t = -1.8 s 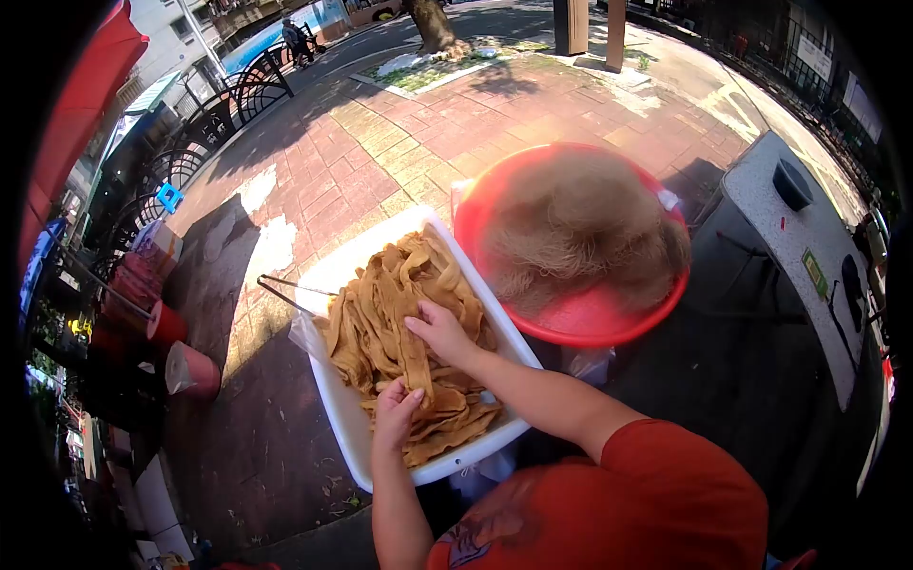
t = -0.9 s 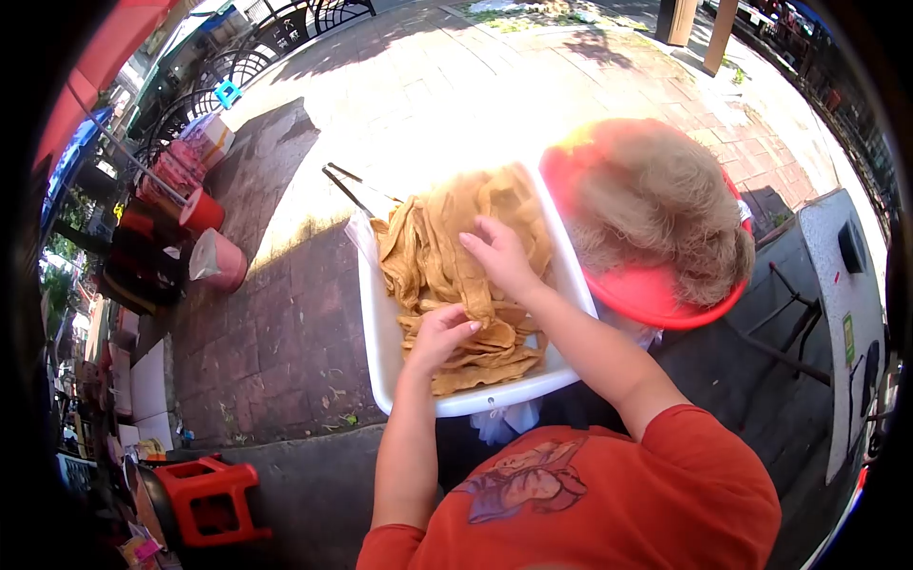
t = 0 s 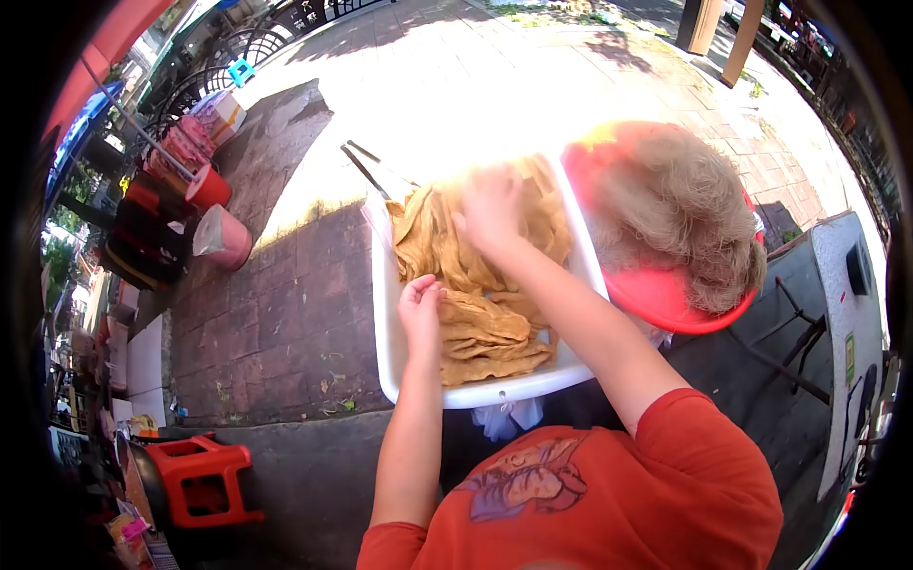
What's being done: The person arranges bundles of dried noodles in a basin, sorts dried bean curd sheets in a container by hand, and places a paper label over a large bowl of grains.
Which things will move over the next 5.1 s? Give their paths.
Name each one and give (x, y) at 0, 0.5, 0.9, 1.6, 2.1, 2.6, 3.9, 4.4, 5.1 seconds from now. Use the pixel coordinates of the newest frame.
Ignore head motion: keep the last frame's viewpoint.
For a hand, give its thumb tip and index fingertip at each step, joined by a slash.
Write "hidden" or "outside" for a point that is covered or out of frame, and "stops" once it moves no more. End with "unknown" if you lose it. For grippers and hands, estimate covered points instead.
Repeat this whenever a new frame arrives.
dried bean curd sheet: hidden hidden hidden hidden hidden hidden (485, 311) (489, 303) (482, 279)
left hand: (435, 284)/(433, 277) (433, 283)/(432, 276) (429, 285)/(430, 279) (424, 285)/(424, 279) (409, 286)/(403, 279) (420, 284)/(418, 279) (493, 341)/(490, 312) (482, 309)/(481, 304) (476, 295)/(472, 284)
right hand: (459, 215)/(468, 187) (452, 210)/(467, 206) (448, 196)/(458, 180) (423, 160)/(429, 153) (453, 297)/(454, 280) (479, 189)/(487, 183) (493, 210)/(481, 208) (488, 279)/(478, 275) (487, 259)/(483, 261)

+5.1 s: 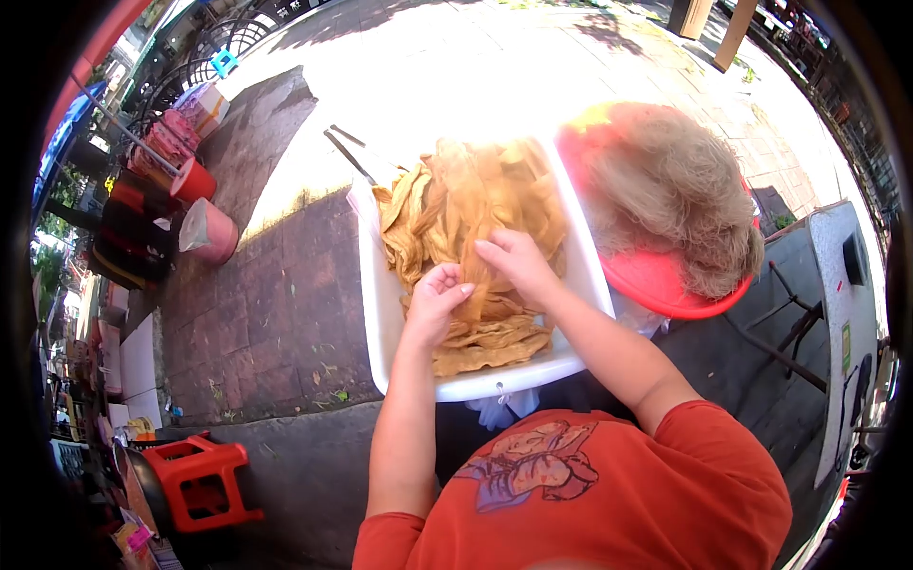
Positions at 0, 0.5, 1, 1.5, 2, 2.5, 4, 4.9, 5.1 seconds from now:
dried bean curd sheet: (475, 266) (466, 255) (498, 204) hidden hidden hidden hidden hidden hidden
dried bean curd sheet: hidden hidden hidden (471, 316) (466, 156) (498, 181) hidden hidden hidden
dried bean curd sheet: hidden hidden hidden hidden hidden hidden (487, 303) (478, 128) (495, 194)
left hand: (470, 283)/(464, 272) (457, 278)/(456, 260) (474, 299)/(469, 280) (464, 311)/(460, 301) (461, 294)/(454, 278) (475, 327)/(479, 315) (471, 301)/(466, 292) (465, 296)/(461, 287) (446, 284)/(444, 278)
right hand: (480, 246)/(475, 248) (473, 263)/(471, 258) (504, 176)/(505, 169) (468, 302)/(462, 288) (478, 181)/(487, 154) (520, 186)/(526, 167) (480, 236)/(471, 213) (491, 126)/(502, 121) (493, 152)/(499, 142)

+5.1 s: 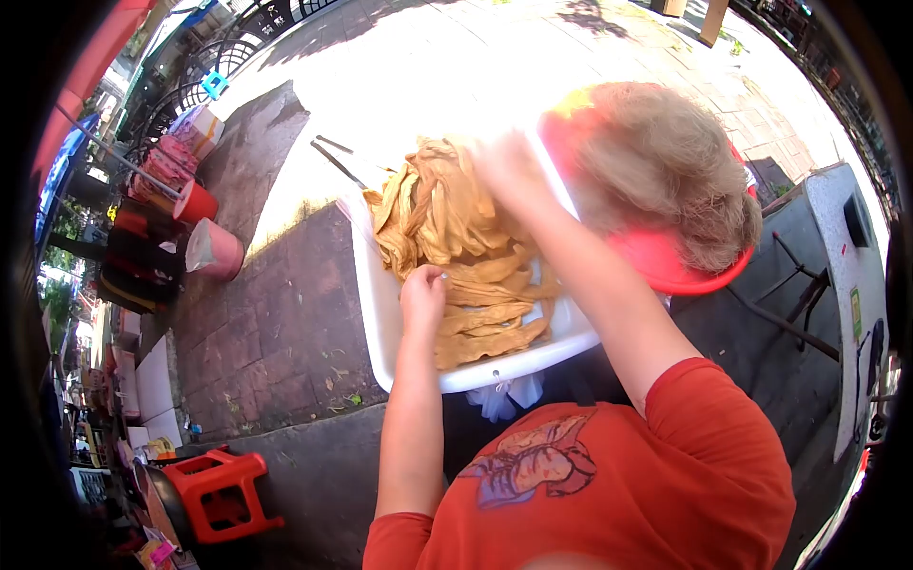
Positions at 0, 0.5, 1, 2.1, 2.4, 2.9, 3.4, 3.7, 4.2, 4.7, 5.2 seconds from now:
dried bean curd sheet: hidden (446, 294) (440, 248) (473, 181) hidden hidden hidden hidden hidden hidden hidden
dried bean curd sheet: hidden hidden hidden hidden (506, 287) (489, 283) (421, 207) (442, 232) hidden hidden hidden
left hand: (439, 278)/(437, 273) (398, 266)/(394, 259) (409, 253)/(426, 245) (427, 173)/(407, 168) (496, 276)/(497, 252) (472, 294)/(478, 281) (404, 188)/(384, 172) (418, 203)/(393, 185) (508, 222)/(498, 172) (482, 187)/(464, 145) (482, 301)/(481, 284)
right hand: (470, 145)/(475, 134) (463, 300)/(453, 280) (432, 262)/(433, 236) (468, 172)/(477, 148) (477, 166)/(483, 146) (517, 296)/(524, 284) (514, 300)/(505, 292) (502, 258)/(503, 250) (512, 167)/(520, 139) (487, 159)/(496, 134) (495, 246)/(490, 242)

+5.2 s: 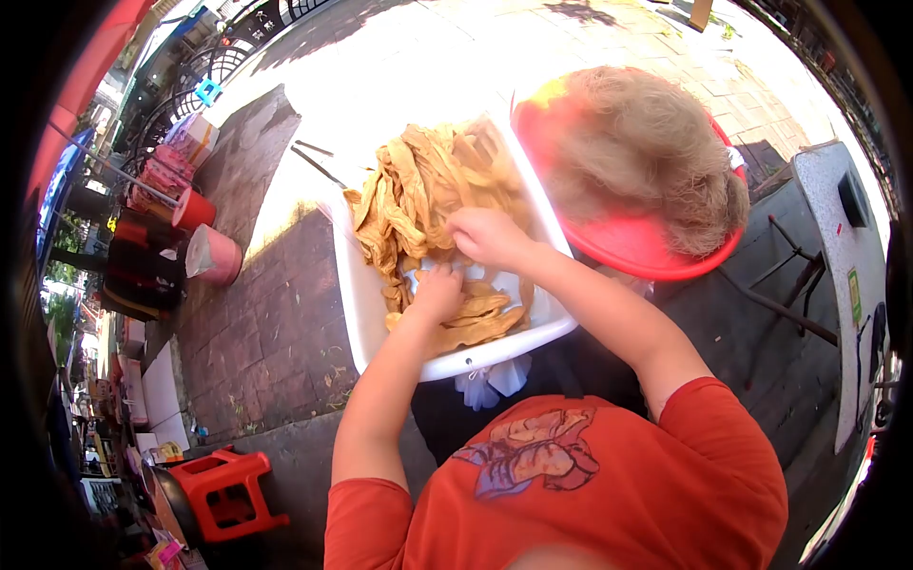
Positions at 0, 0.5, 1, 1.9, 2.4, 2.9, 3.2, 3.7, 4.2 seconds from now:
dried bean curd sheet: (471, 298) (412, 267) (395, 179) hidden hidden hidden hidden hidden hidden
dried bean curd sheet: hidden hidden hidden (429, 304) (409, 271) (395, 267) (354, 204) hidden hidden
dried bean curd sheet: hidden hidden hidden hidden hidden hidden (393, 307) (423, 301) (388, 272)
left hand: (461, 292)/(459, 276) (410, 283)/(407, 280) (403, 182)/(375, 167) (416, 298)/(419, 284) (394, 277)/(387, 271) (380, 265)/(378, 262) (349, 263)/(346, 256) (427, 302)/(417, 302) (389, 269)/(389, 268)
right hand: (463, 237)/(458, 233) (491, 281)/(480, 272) (419, 120)/(425, 114) (449, 322)/(439, 296) (422, 287)/(421, 272) (402, 290)/(394, 255) (351, 217)/(348, 194) (394, 262)/(392, 251) (469, 337)/(460, 325)

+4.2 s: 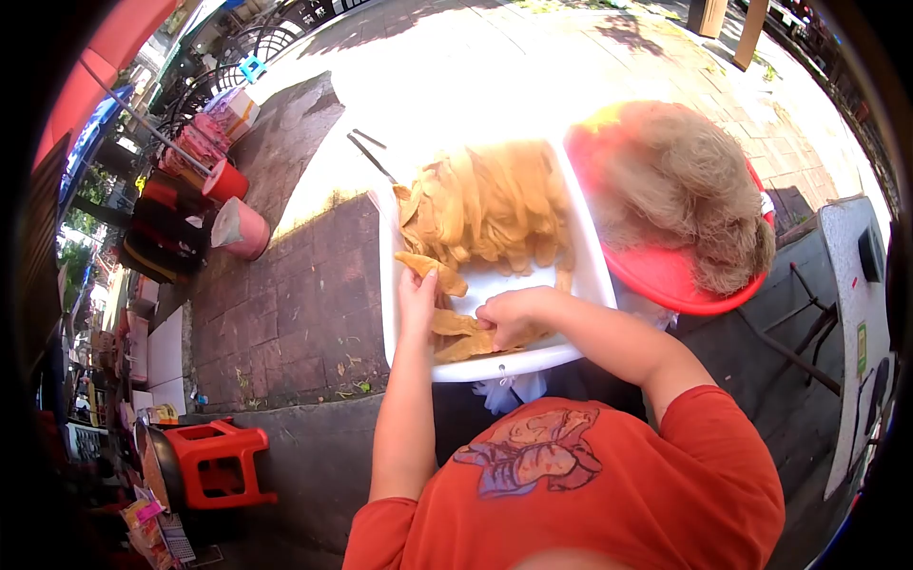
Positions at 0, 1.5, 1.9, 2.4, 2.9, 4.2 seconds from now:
dried bean curd sheet: (459, 325) (453, 152) (457, 181) hidden hidden hidden
dried bean curd sheet: hidden (497, 325) (506, 331) (487, 333) (471, 278) hidden
dried bean curd sheet: hidden hidden hidden hidden (483, 334) (391, 184)
left hand: (432, 268)/(432, 267) (455, 281)/(462, 271) (479, 341)/(479, 328) (449, 291)/(441, 286) (472, 282)/(475, 276) (403, 210)/(394, 200)
right hand: (502, 344)/(495, 331) (468, 181)/(480, 164) (462, 201)/(464, 190) (513, 335)/(507, 322) (470, 277)/(469, 264) (539, 221)/(540, 217)

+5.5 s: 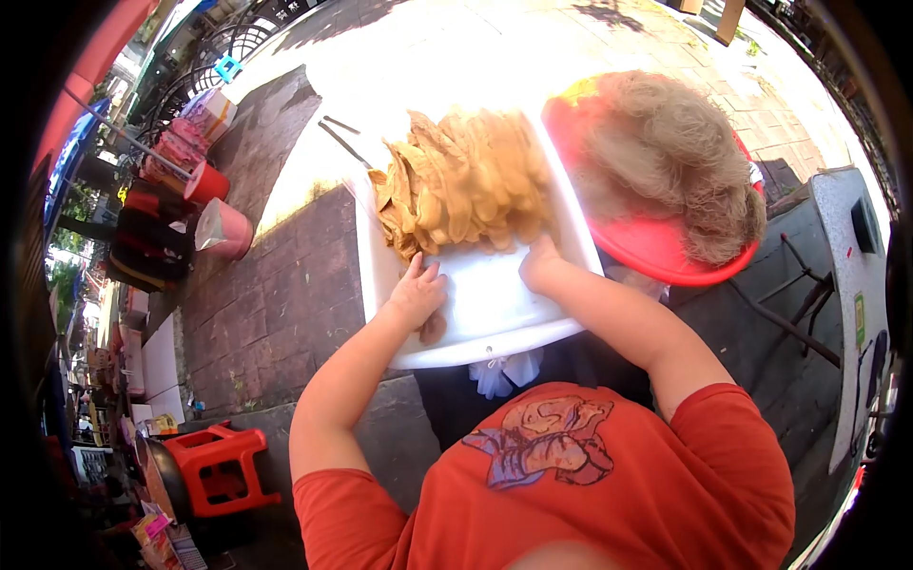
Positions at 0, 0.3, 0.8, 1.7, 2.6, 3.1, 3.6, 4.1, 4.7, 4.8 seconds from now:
dark brown bean curd sheet: (429, 323) (430, 323) (464, 297) (422, 249) (436, 255) (473, 273) (499, 267) (555, 269) stops
left hand: (425, 304)/(435, 299) (427, 304)/(429, 301) (439, 313)/(436, 303) (415, 252)/(419, 240) (416, 253)/(438, 239) (422, 257)/(447, 252) (418, 260)/(416, 257) (379, 281)/(423, 241) (417, 297)/(460, 233) (458, 353)/(485, 258)
right hand: (535, 280)/(533, 273) (535, 277)/(536, 274) (530, 280)/(528, 278) (430, 267)/(437, 244) (447, 242)/(447, 235) (467, 263)/(470, 251) (487, 289)/(488, 272) (428, 358)/(393, 312) (485, 284)/(468, 237) (515, 228)/(513, 196)

